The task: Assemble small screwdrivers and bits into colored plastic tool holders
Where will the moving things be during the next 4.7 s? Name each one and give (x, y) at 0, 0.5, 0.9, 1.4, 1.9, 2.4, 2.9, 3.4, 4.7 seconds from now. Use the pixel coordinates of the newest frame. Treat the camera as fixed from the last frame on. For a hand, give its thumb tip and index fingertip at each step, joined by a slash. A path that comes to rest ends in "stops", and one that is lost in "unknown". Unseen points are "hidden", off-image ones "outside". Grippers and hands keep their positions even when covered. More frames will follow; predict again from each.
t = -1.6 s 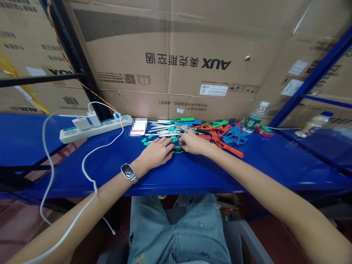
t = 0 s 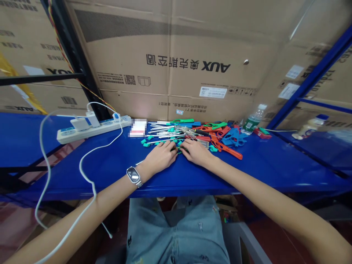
left hand: (177, 155)/(175, 153) (169, 152)/(173, 152) (163, 151)/(171, 150) (162, 149)/(168, 150) (166, 152)/(167, 152) (170, 147)/(169, 151) (167, 153)/(172, 151) (159, 135)/(164, 136) (156, 136)/(158, 136)
right hand: (181, 149)/(180, 150) (179, 152)/(181, 153) (179, 152)/(181, 153) (180, 152)/(181, 153) (180, 152)/(182, 154) (180, 152)/(181, 153) (180, 153)/(180, 153) (181, 147)/(180, 146) (168, 138)/(166, 139)

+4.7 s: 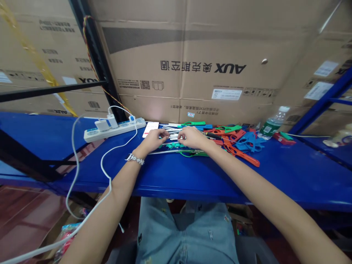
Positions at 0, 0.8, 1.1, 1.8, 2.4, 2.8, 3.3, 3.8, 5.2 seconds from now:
small teal plastic insert: hidden (180, 133) (180, 133) (185, 135) (186, 135) (188, 141) (187, 147) (188, 151) (187, 151)
left hand: (168, 137)/(170, 138) (172, 143)/(172, 143) (170, 144)/(173, 145) (185, 144)/(187, 138) (188, 143)/(190, 139) (186, 141)/(190, 140) (186, 147)/(188, 146) (185, 149)/(187, 151) (184, 149)/(186, 152)
right hand: (180, 140)/(178, 141) (179, 146)/(182, 144) (175, 145)/(178, 144) (184, 137)/(189, 143) (188, 134)/(190, 144) (187, 138)/(192, 147) (188, 145)/(193, 151) (197, 149)/(198, 153) (196, 152)/(197, 153)

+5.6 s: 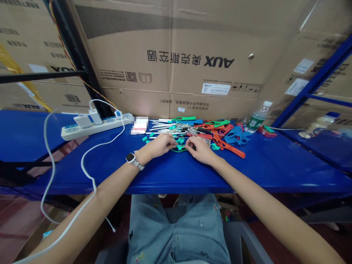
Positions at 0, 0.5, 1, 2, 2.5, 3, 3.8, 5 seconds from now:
right hand: (186, 146)/(187, 148) (186, 147)/(187, 148) (179, 148)/(180, 148) (180, 146)/(181, 146) (180, 146)/(178, 148) (180, 146)/(177, 147) (180, 145)/(180, 147) (182, 149)/(181, 149)

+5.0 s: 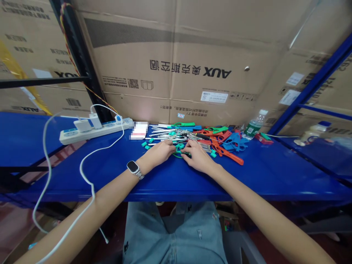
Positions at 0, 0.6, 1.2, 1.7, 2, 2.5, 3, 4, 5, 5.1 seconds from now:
green plastic holder base with metal tube: (179, 155) (179, 155) (189, 153) stops
left hand: (173, 150)/(172, 154) (168, 154)/(176, 154) (181, 161)/(184, 159) (179, 157)/(182, 161) stops
right hand: (181, 154)/(180, 154) (181, 156)/(180, 155) (193, 153)/(191, 153) (194, 153)/(191, 156) (195, 156)/(189, 156) (194, 153)/(192, 154) (194, 151)/(194, 153) (192, 153)/(191, 153) (192, 152)/(188, 153) (193, 154)/(188, 153)

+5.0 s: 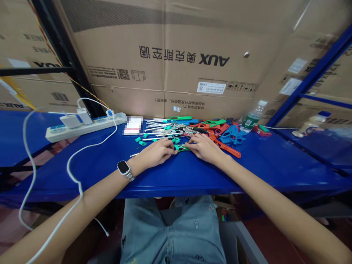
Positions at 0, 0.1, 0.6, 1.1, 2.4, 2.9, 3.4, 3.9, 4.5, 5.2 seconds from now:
green plastic holder base with metal tube: (183, 147) (183, 148) (184, 149) (181, 148) (168, 150) (166, 149) (165, 149) (166, 149) (179, 146) (179, 146)
left hand: (174, 153)/(178, 155) (174, 153)/(178, 155) (173, 154)/(178, 156) (168, 134)/(171, 135) (161, 149)/(164, 151) (160, 149)/(162, 150) (160, 148)/(161, 152) (160, 147)/(164, 146) (163, 130)/(168, 130) (167, 122)/(171, 122)
right hand: (188, 147)/(184, 148) (190, 148)/(184, 148) (186, 155)/(185, 147) (188, 153)/(185, 144) (168, 151)/(165, 149) (168, 150)/(164, 148) (167, 151)/(163, 149) (168, 149)/(164, 145) (179, 138)/(178, 142) (179, 117)/(176, 116)

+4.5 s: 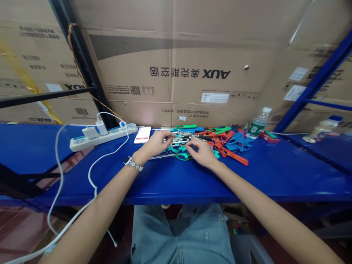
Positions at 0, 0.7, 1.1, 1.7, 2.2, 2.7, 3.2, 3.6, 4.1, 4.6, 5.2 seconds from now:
green plastic holder cover: (188, 126) (184, 127) (180, 126) (184, 146) (185, 150) (184, 153) (184, 153) (185, 154) (186, 155) (185, 157) (184, 154)
left hand: (171, 139)/(176, 138) (175, 131)/(178, 130) (166, 130)/(169, 131) (180, 143)/(181, 145) (179, 146)/(175, 152) (176, 146)/(173, 150) (174, 151)/(176, 151) (175, 156)/(177, 154) (176, 158)/(176, 157) (175, 158)/(174, 157) (178, 157)/(177, 155)
right hand: (186, 146)/(185, 149) (185, 126)/(182, 125) (184, 124)/(181, 125) (182, 147)/(178, 139) (181, 156)/(180, 148) (184, 160)/(181, 153) (184, 160)/(183, 153) (184, 161)/(184, 154) (184, 160)/(183, 155) (182, 162)/(182, 156) (185, 158)/(189, 157)

